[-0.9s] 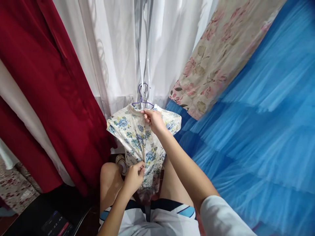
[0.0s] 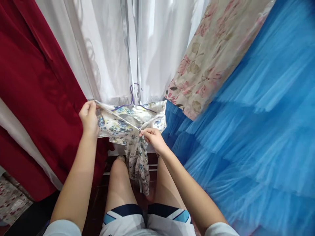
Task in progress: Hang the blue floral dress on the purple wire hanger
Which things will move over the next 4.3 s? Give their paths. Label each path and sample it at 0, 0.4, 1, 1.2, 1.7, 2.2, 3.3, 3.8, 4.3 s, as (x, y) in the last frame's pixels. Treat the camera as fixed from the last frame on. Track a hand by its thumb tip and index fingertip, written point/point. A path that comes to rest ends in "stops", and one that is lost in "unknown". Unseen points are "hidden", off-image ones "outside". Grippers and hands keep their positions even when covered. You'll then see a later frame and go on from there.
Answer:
blue floral dress: (134, 134) (145, 146) (145, 171) (142, 180) (159, 177) (144, 147) (136, 141) (142, 140) (107, 174)
purple wire hanger: (133, 107) (133, 107) (133, 107) (133, 107) (133, 107) (133, 107) (133, 107) (127, 98) (93, 117)
right hand: (140, 129)/(139, 135) (148, 149)/(147, 155) (158, 153)/(147, 153) (150, 170)/(146, 165) (166, 158)/(167, 160) (152, 112)/(152, 110) (158, 117)/(153, 120) (180, 100)/(178, 109) (134, 167)/(129, 138)

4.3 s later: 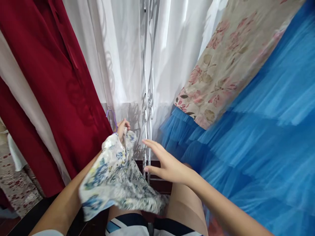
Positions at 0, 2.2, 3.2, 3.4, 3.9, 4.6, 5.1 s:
blue floral dress: (118, 178) hidden (159, 153) (155, 153) (150, 149) (152, 148) (153, 143)
purple wire hanger: (112, 121) (154, 118) stops
right hand: (146, 174)/(142, 143) (161, 171)/(162, 163) (155, 175)/(156, 188) (156, 176)/(157, 189) (156, 119)/(154, 125) (156, 128)/(155, 137) (158, 146)/(160, 155)

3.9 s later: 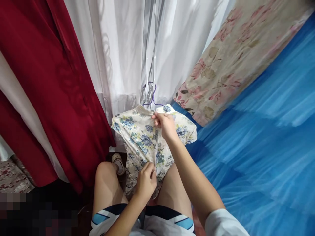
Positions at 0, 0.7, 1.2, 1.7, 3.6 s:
blue floral dress: (148, 143) (150, 142) (151, 137) (158, 144) (152, 194)
left hand: (153, 172)/(155, 176) (153, 116)/(153, 119) (113, 120)/(114, 127) (144, 151)/(146, 151) (117, 178)/(118, 176)
right hand: (156, 113)/(154, 119) (155, 122)/(154, 131) (156, 140)/(157, 150) (173, 152)/(173, 160) (180, 178)/(174, 176)

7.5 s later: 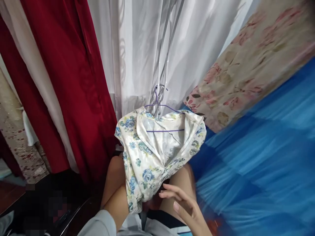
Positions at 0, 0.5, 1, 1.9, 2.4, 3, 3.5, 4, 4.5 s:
blue floral dress: hidden (146, 153) (144, 152) (148, 146) (149, 147) (146, 138) (143, 176) (141, 185) (169, 179)
right hand: (175, 202)/(164, 186) (161, 179)/(160, 172) (161, 170)/(161, 179) (158, 123)/(159, 128) (158, 118)/(159, 125) (149, 139)/(152, 144) (148, 169)/(150, 175) (149, 179)/(146, 183) (186, 158)/(191, 164)

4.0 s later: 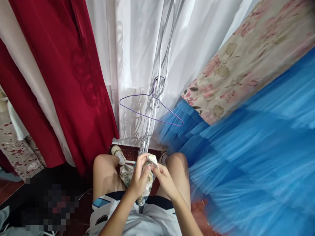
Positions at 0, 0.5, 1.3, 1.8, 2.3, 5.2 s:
blue floral dress: (143, 176) (169, 168) (154, 144) (150, 135) (146, 141) hidden
purple wire hanger: (152, 108) (152, 108) (152, 108) (152, 108) (154, 97) (166, 103)
left hand: (149, 167)/(149, 157) (155, 173)/(156, 176) (124, 145)/(121, 146) (122, 98)/(124, 94) (127, 103)/(129, 99) unknown
right hand: (150, 169)/(147, 173) (185, 149)/(189, 154) (172, 114)/(167, 110) (172, 111)/(168, 112) (183, 123)/(175, 121) (162, 154)/(163, 142)

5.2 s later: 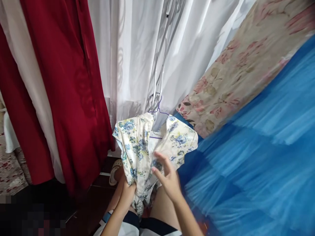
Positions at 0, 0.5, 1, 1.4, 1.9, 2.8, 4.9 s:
blue floral dress: hidden (152, 156) (151, 157) (149, 150) (146, 147) (156, 152) (160, 167)
right hand: (157, 167)/(159, 154) (166, 172)/(168, 183) (170, 178)/(170, 190) (158, 178)/(158, 189) (160, 144)/(158, 150) (158, 130)/(156, 136) (165, 170)/(165, 169)

